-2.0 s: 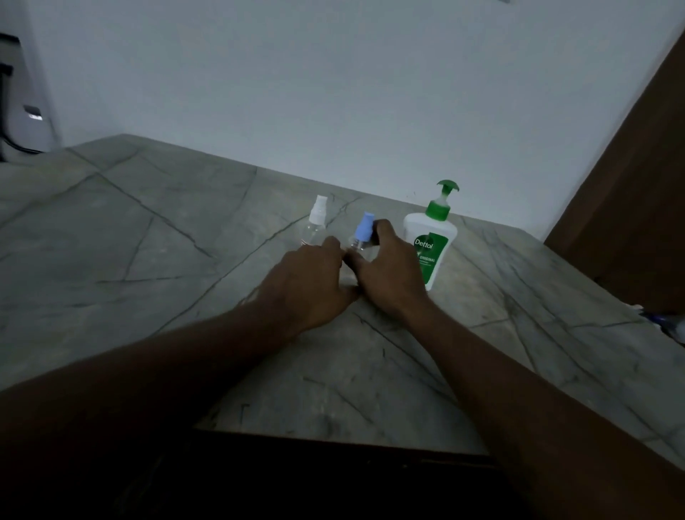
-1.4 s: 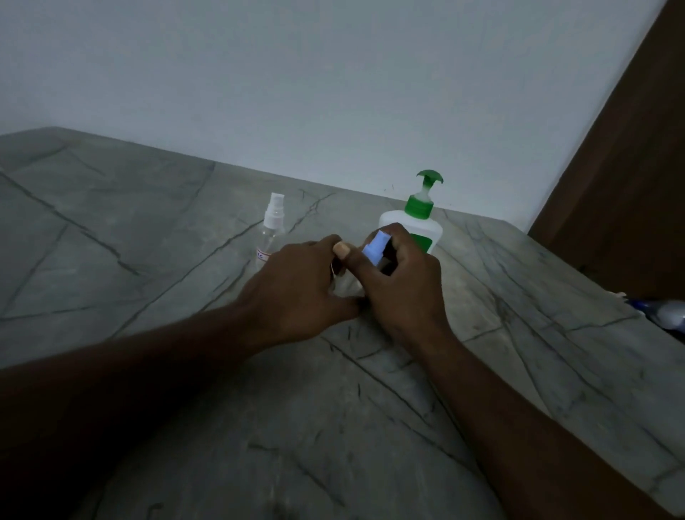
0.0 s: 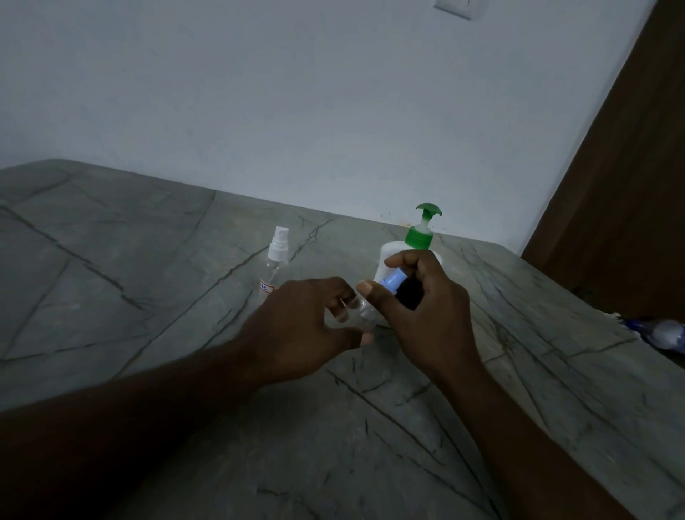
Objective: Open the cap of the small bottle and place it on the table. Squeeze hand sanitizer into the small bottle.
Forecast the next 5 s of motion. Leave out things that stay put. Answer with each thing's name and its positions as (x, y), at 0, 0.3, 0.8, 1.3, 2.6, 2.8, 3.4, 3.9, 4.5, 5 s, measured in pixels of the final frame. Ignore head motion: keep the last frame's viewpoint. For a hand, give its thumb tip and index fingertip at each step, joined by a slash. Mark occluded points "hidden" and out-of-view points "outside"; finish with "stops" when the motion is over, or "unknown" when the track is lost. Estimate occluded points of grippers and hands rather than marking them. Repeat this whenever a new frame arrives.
small clear plastic bottle: (361, 307) (358, 310) (357, 303) (340, 267) (347, 271) (349, 272) (394, 236) (395, 235) (392, 227) (394, 227)
blue spray cap with dip tube: (393, 281) (393, 281) (423, 249) (390, 275) (361, 312) (363, 307) stops
left hand: (375, 329)/(360, 299) (375, 326)/(359, 296) (374, 321)/(358, 296) (352, 275)/(337, 272) (361, 279)/(342, 271) (366, 282)/(343, 273) (408, 248)/(385, 242) (411, 242)/(389, 226) (389, 245)/(379, 229) (390, 236)/(382, 238)
right hand: (365, 286)/(388, 266) (364, 285)/(389, 261) (407, 259)/(418, 241) (378, 283)/(383, 276) (368, 328)/(372, 323) (395, 304)/(397, 298) (440, 149)/(435, 185) (389, 176)/(418, 208) (396, 153)/(404, 207) (392, 163)/(407, 203)

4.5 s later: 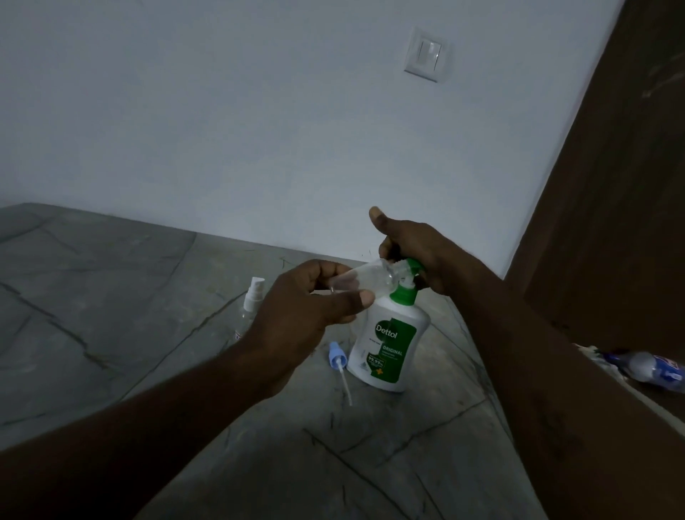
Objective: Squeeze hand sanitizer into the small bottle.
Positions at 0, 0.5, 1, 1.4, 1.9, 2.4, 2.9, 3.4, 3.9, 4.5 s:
small clear plastic bottle: (367, 280) (369, 281) (366, 294) (368, 281) (362, 289) (366, 284) (363, 292) (361, 290) (359, 289) (361, 296)
left hand: (365, 298)/(355, 281) (364, 291)/(358, 290) (341, 279)/(362, 307) (337, 275)/(360, 303) (331, 275)/(358, 302) (333, 271)/(364, 299) (338, 274)/(359, 300) (363, 311)/(343, 288) (356, 306)/(344, 292) (338, 281)/(362, 327)
right hand: (371, 207)/(380, 256) (368, 216)/(383, 252) (362, 246)/(378, 268) (360, 228)/(376, 252) (358, 245)/(377, 263) (364, 230)/(381, 257) (362, 247)/(383, 271) (368, 248)/(385, 267) (371, 247)/(387, 271) (368, 253)/(388, 272)

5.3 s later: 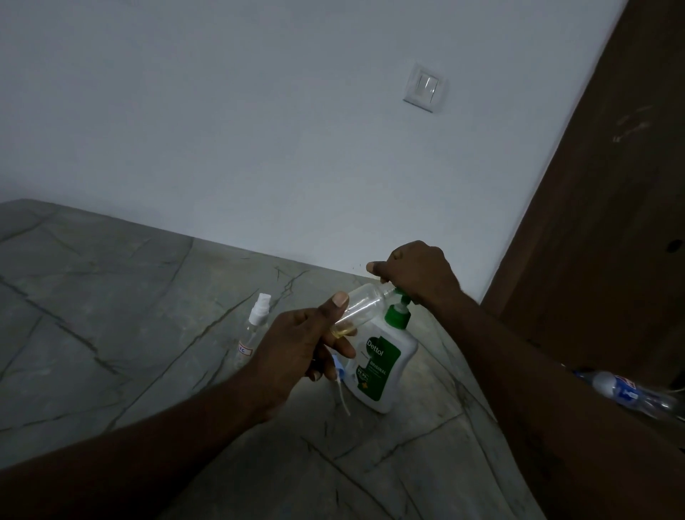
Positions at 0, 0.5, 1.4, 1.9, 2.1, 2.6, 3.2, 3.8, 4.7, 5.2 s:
left hand: (337, 297)/(357, 332) (349, 311)/(353, 319) (351, 321)/(339, 313) (351, 315)/(342, 318) (356, 317)/(345, 317) (345, 303)/(357, 333) (340, 295)/(360, 348) (339, 297)/(360, 350) (338, 292)/(354, 343) (343, 297)/(359, 343)
right hand: (368, 266)/(387, 282) (366, 265)/(381, 283) (365, 267)/(377, 289) (366, 268)/(379, 290) (370, 262)/(380, 283) (367, 259)/(380, 280) (371, 258)/(382, 282) (367, 250)/(383, 282) (366, 271)/(376, 294) (368, 264)/(382, 286)

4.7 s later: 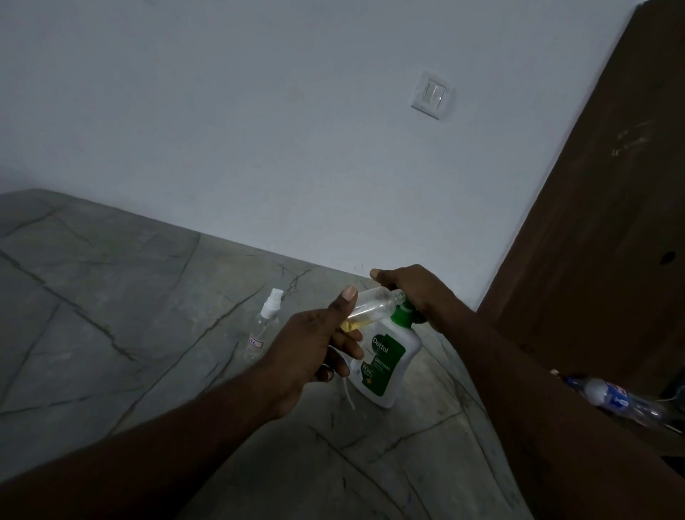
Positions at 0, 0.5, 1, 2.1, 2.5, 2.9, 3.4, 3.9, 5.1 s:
right hand: (373, 270)/(382, 292) (376, 264)/(388, 286) (375, 266)/(385, 288) (370, 283)/(375, 289) (375, 263)/(387, 283) (371, 279)/(381, 293) (376, 263)/(389, 284) (372, 275)/(382, 289) (384, 241)/(389, 277)

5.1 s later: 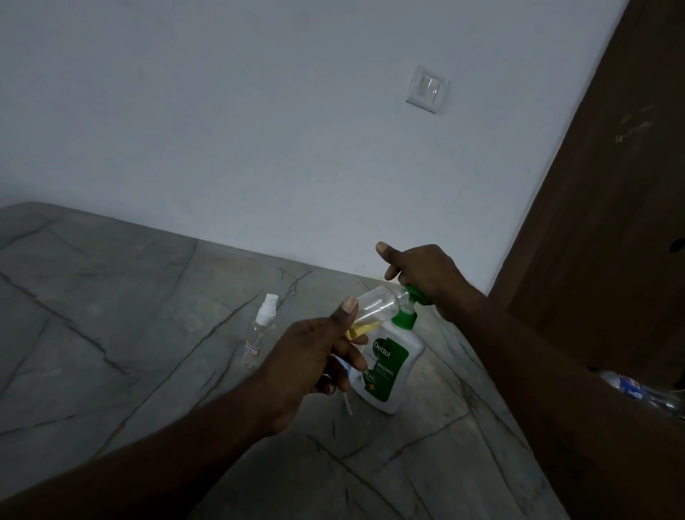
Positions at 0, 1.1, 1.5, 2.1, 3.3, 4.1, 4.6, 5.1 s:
left hand: (348, 300)/(368, 341) (347, 297)/(365, 343) (346, 299)/(364, 347) (351, 305)/(366, 358) (346, 300)/(366, 342) (348, 301)/(367, 345) (347, 300)/(365, 344) (349, 302)/(366, 335)
right hand: (380, 240)/(388, 277) (384, 264)/(388, 294) (379, 270)/(382, 293) (374, 273)/(382, 292) (378, 269)/(385, 291) (381, 272)/(388, 291) (379, 273)/(387, 292) (388, 241)/(393, 281)

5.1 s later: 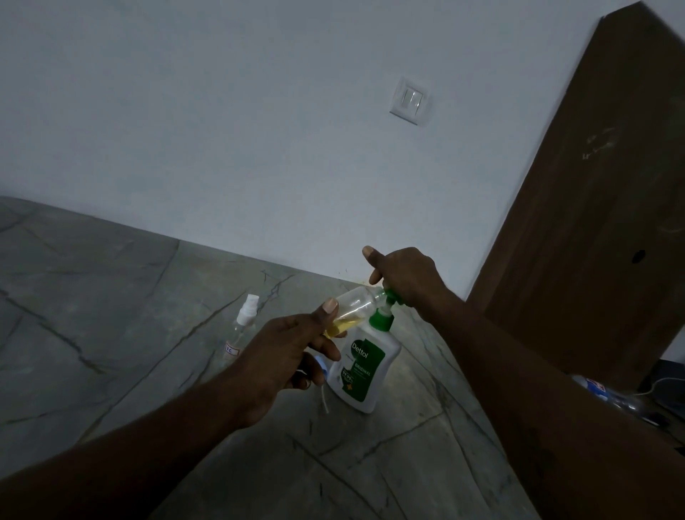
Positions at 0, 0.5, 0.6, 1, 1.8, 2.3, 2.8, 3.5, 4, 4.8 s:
left hand: (328, 302)/(345, 334) (335, 306)/(340, 329) (335, 305)/(341, 329) (335, 305)/(341, 329) (334, 310)/(338, 334) (334, 307)/(341, 329) (339, 314)/(345, 335) stops
right hand: (369, 245)/(373, 284) (373, 236)/(373, 282) (368, 246)/(371, 288) (369, 240)/(374, 278) (354, 277)/(368, 294) (360, 264)/(366, 290) (364, 230)/(370, 277) (352, 263)/(364, 291) (353, 261)/(363, 292) (348, 276)/(359, 295)

